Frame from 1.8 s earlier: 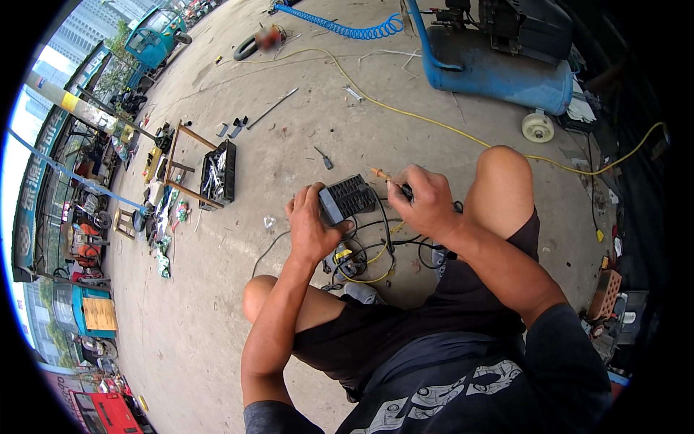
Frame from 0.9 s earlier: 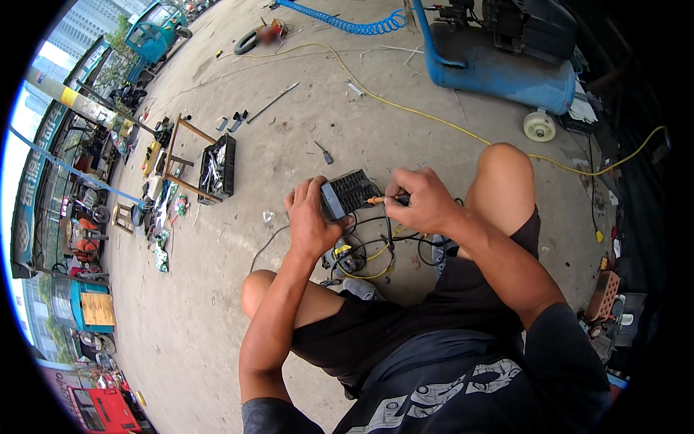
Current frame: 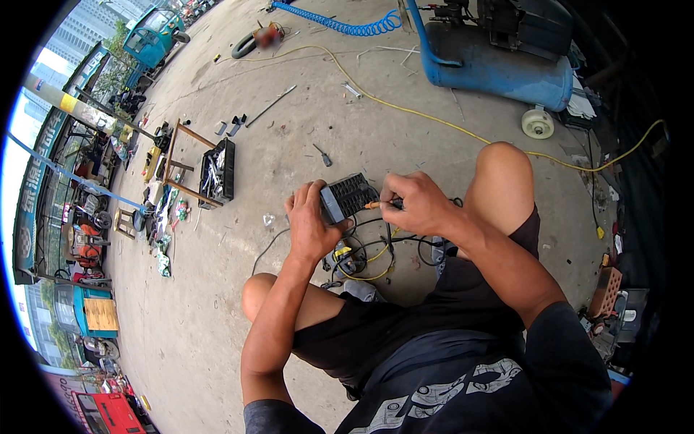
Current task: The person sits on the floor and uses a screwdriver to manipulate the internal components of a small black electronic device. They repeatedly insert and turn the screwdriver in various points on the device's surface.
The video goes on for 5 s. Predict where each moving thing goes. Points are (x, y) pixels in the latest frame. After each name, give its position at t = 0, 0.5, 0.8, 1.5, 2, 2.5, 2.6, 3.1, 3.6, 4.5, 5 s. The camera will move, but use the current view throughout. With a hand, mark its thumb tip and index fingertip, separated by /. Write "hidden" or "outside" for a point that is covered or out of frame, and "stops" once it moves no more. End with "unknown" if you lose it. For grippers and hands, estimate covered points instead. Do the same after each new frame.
orange and black screwdriver-like tool: (385, 204) (383, 201) (385, 201) (384, 194) (384, 202) (386, 200) (385, 203) (385, 200) (386, 201) (394, 187) (385, 203)
right hand: (385, 205)/(390, 197) (385, 204)/(392, 198) (387, 203)/(394, 198) (385, 197)/(395, 191) (383, 202)/(389, 196) (386, 201)/(395, 195) (385, 203)/(394, 197) (383, 199)/(392, 194) (384, 204)/(392, 197) (394, 185)/(401, 183) (383, 202)/(389, 196)

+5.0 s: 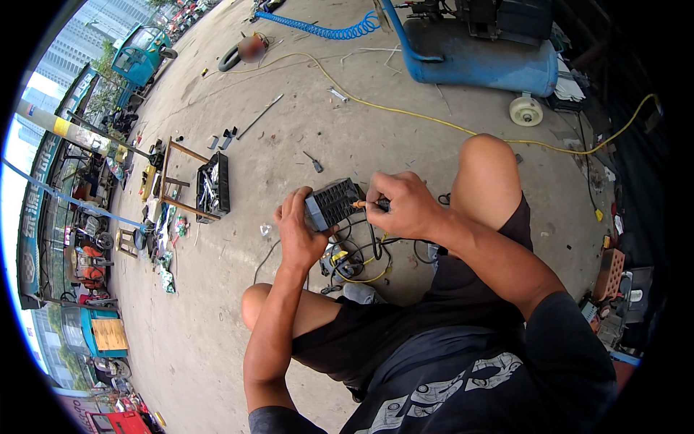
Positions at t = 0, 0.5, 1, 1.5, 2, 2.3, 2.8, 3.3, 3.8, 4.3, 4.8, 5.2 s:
orange and black screwdriver-like tool: (372, 205) (371, 206) (368, 204) (367, 206) (365, 197) (374, 181) (384, 177) (371, 192) (370, 197) (374, 192) (368, 199) (367, 196)
right hand: (370, 205)/(376, 198) (370, 208)/(375, 199) (369, 206)/(376, 200) (370, 209)/(376, 204) (368, 203)/(379, 202) (374, 184)/(385, 181) (383, 177)/(391, 174) (372, 191)/(376, 183) (372, 198)/(374, 192) (375, 192)/(375, 186) (368, 199)/(370, 193) (366, 198)/(367, 190)

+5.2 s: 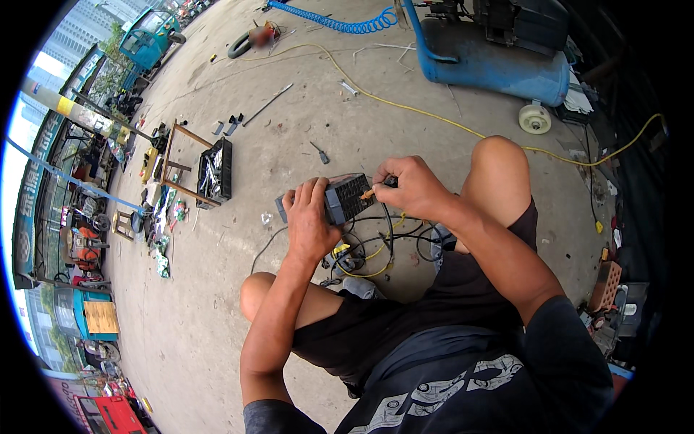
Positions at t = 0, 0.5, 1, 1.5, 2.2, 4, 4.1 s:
black vented charger with cables: (344, 199) (343, 199) (343, 198) (342, 198) (341, 197) (314, 181) (309, 179)
orange and black screwdriver-like tool: (377, 189) (378, 189) (379, 191) (380, 191) (381, 194) (412, 157) (411, 149)
left hand: (341, 221)/(327, 180) (338, 221)/(326, 181) (340, 223)/(326, 180) (339, 223)/(324, 179) (339, 222)/(323, 180) (320, 206)/(287, 172) (317, 205)/(283, 171)
right hand: (377, 191)/(377, 183) (377, 191)/(378, 184) (378, 192)/(380, 185) (381, 191)/(381, 185) (380, 197)/(383, 189) (414, 161)/(414, 155) (416, 155)/(416, 150)

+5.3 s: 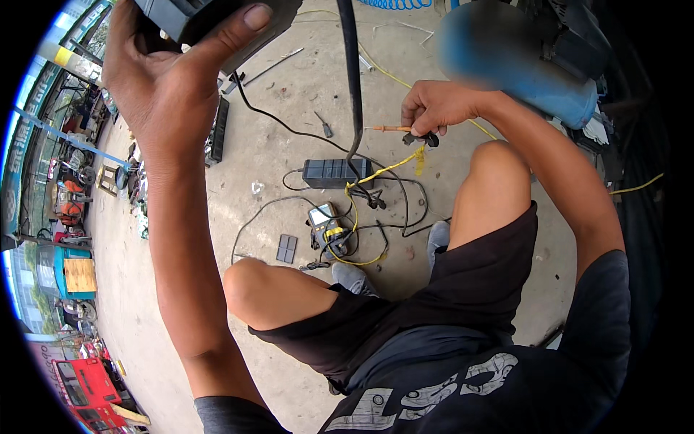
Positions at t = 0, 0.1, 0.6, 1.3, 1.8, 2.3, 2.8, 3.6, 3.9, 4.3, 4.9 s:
black vented charger with cables: (222, 24) (206, 25) (329, 13) (387, 73) (356, 139) (363, 148) (365, 160) (368, 154) stops
orange and black screwdriver-like tool: (403, 129) (373, 146) hidden hidden hidden hidden hidden hidden hidden hidden hidden
left hand: (269, 2)/outside outside outside (405, 101)/(386, 39) (374, 154)/(383, 122) (381, 162)/(386, 139) (383, 176)/(386, 149) (300, 189)/(295, 164) (323, 227)/(325, 196) (346, 249)/(344, 226) (378, 270)/(371, 260)
right hand: (414, 133)/(411, 133) (389, 149)/(384, 147) (374, 148)/(364, 146) (460, 39)/(455, 50) (436, 67)/(438, 73) (411, 89)/(415, 90) (397, 92)/(402, 91) (393, 113)/(389, 97) (399, 149)/(406, 143) (414, 193)/(428, 188) (404, 205)/(417, 202)

